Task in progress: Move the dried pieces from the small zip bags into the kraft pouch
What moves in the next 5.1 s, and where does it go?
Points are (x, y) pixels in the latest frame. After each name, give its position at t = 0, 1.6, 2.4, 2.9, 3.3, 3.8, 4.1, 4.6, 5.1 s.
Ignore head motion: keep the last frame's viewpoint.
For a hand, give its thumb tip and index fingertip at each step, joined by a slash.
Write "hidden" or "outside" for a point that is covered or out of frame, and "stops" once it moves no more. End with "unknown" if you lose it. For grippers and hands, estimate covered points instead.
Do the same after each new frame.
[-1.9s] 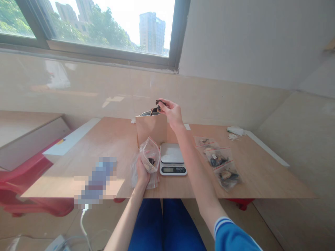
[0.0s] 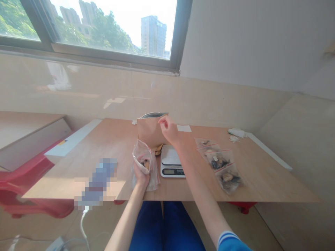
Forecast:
clear zip bag with red seal: (142, 158) hidden hidden (153, 163) (152, 163) (150, 160) (150, 160) (149, 160) (156, 163)
bunch of dark dried pieces: hidden hidden (148, 167) (152, 169) (152, 169) (164, 125) (162, 104) (158, 113) hidden
right hand: (163, 123)/(158, 123) (156, 117)/(153, 113) (151, 176)/(144, 167) (150, 181)/(148, 170) (153, 177)/(149, 174) (162, 126)/(163, 121) (160, 104)/(162, 102) (154, 114)/(152, 112) (158, 143)/(158, 142)

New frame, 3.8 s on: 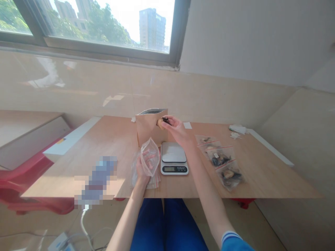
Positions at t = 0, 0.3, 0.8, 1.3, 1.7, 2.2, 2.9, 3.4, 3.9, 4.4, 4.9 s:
clear zip bag with red seal: (150, 158) (149, 157) (149, 158) (156, 161) (176, 170) (151, 171) stops
clear zip bag with red seal: (230, 177) (230, 177) (230, 177) (230, 177) (230, 177) (232, 174) (210, 187) (184, 192) (175, 181) (174, 181) (176, 191)
bunch of dark dried pieces: (164, 122) (162, 100) (157, 110) hidden hidden hidden hidden hidden hidden hidden hidden
left hand: (142, 154)/(148, 152) (143, 153)/(149, 152) (143, 153)/(148, 152) (147, 153)/(152, 154) (164, 163)/(163, 161) (136, 158)/(135, 151) (171, 172)/(172, 164) (178, 177)/(180, 187) (175, 177)/(178, 183) (176, 177)/(174, 186) (174, 180)/(173, 191)
right hand: (162, 122)/(162, 118) (159, 100)/(161, 98) (153, 111)/(152, 109) (158, 141)/(158, 140) (189, 155)/(182, 156) (221, 178)/(224, 171) (226, 179)/(219, 177) (183, 179)/(183, 186) (178, 180)/(174, 188) (176, 182)/(175, 192) (176, 186)/(172, 193)

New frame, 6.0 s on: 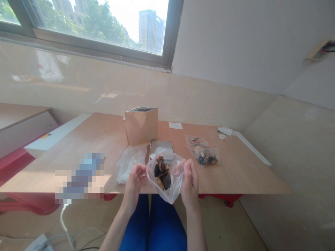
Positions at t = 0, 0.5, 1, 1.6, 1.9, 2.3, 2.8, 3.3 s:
clear zip bag with red seal: (164, 176) (149, 162) (138, 152) stops
bunch of brown dried slices: hidden hidden hidden (141, 145) (152, 118) (145, 104) (144, 107) (140, 108)
left hand: (141, 166)/(147, 171) (134, 162)/(146, 155) (132, 150)/(138, 151) (128, 152)/(134, 149) stops
right hand: (186, 162)/(181, 174) (157, 156)/(153, 155) (134, 149)/(135, 153) (138, 145)/(138, 142) (150, 113)/(152, 111) (144, 105)/(142, 103) (138, 110)/(142, 107) (135, 111)/(144, 114)

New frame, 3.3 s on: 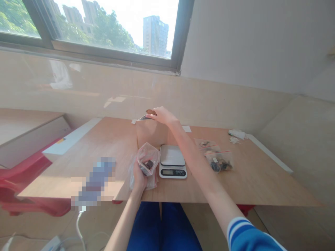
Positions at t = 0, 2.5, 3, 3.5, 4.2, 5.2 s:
clear zip bag with red seal: (148, 160) hidden (147, 163) (147, 163) (153, 168) (146, 168)
bunch of dark dried pieces: (149, 165) (149, 159) (162, 108) (154, 113) hidden hidden
right hand: (146, 116)/(154, 119) (148, 162)/(144, 157) (163, 111)/(160, 105) (155, 115)/(153, 115) (152, 154)/(152, 152) (216, 166)/(218, 159)

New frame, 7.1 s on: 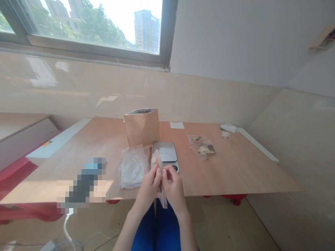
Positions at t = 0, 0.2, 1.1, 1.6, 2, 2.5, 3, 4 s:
clear zip bag with red seal: (160, 178) (167, 170) (136, 156) stops
bunch of dark dried pieces: hidden hidden (138, 154) (134, 159) (136, 158) (143, 147) (144, 142) (138, 110)
left hand: (160, 168)/(161, 175) (151, 165)/(147, 176) (131, 153)/(138, 150) (133, 157)/(135, 154) unknown
right hand: (166, 168)/(164, 175) (185, 161)/(182, 168) (133, 159)/(134, 149) (130, 163)/(133, 154) (134, 161)/(133, 156) (142, 143)/(143, 140) (142, 139)/(143, 135) (135, 110)/(133, 110)

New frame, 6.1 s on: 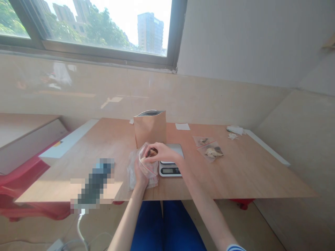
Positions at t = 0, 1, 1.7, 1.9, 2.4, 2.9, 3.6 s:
clear zip bag with red seal: (148, 160) (146, 160) (146, 160) (147, 161) (164, 166) (143, 160) (145, 167)
clear zip bag with red seal: (213, 152) (213, 152) (213, 152) (213, 152) (213, 152) (215, 151) (213, 162)
bunch of brown dried slices: (152, 153) (154, 109) hidden hidden hidden hidden hidden
left hand: (141, 156)/(145, 152) (140, 156)/(143, 150) (139, 156)/(144, 150) (139, 155)/(145, 150) (154, 161)/(152, 162) (132, 159)/(136, 155) (143, 158)/(146, 153)
right hand: (145, 161)/(146, 157) (151, 114)/(156, 116) (147, 109)/(153, 106) (151, 111)/(152, 114) (174, 152)/(169, 157) (199, 150)/(200, 146) (219, 165)/(217, 161)

